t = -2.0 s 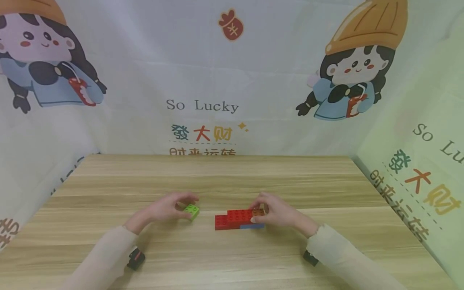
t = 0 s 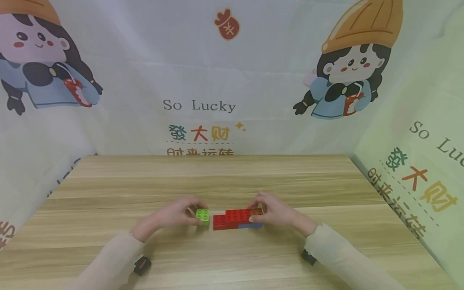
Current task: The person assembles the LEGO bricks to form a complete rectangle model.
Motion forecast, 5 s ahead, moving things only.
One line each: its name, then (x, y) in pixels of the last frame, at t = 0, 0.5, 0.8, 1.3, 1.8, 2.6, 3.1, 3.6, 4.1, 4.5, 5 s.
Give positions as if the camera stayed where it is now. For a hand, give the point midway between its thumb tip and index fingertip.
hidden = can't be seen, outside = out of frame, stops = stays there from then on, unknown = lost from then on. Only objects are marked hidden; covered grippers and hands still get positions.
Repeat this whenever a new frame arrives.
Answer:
lime green LEGO brick: (203, 216) (207, 218) (209, 218) (214, 218) (218, 215) stops
left hand: (202, 211) (206, 213) (209, 214) (212, 212) (216, 209) (218, 211) (219, 210) (218, 212) (218, 211) (213, 212) (212, 212)

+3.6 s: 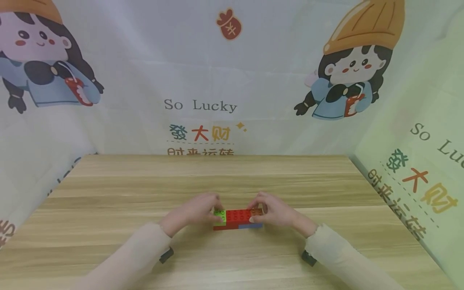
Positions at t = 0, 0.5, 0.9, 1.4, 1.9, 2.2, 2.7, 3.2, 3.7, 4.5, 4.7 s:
lime green LEGO brick: (220, 217) (220, 217) (220, 216) (220, 216) (220, 214) (220, 214) (220, 214) (220, 212) (220, 207) (220, 202) (220, 202)
red, blue and brown LEGO assembly: (239, 219) (239, 219) (239, 219) (239, 219) (238, 217) (239, 217) (239, 217) (239, 216) (238, 212) (238, 207) (238, 208)
left hand: (219, 212) (219, 211) (214, 212) (212, 212) (213, 209) (214, 210) (214, 209) (214, 208) (215, 202) stops

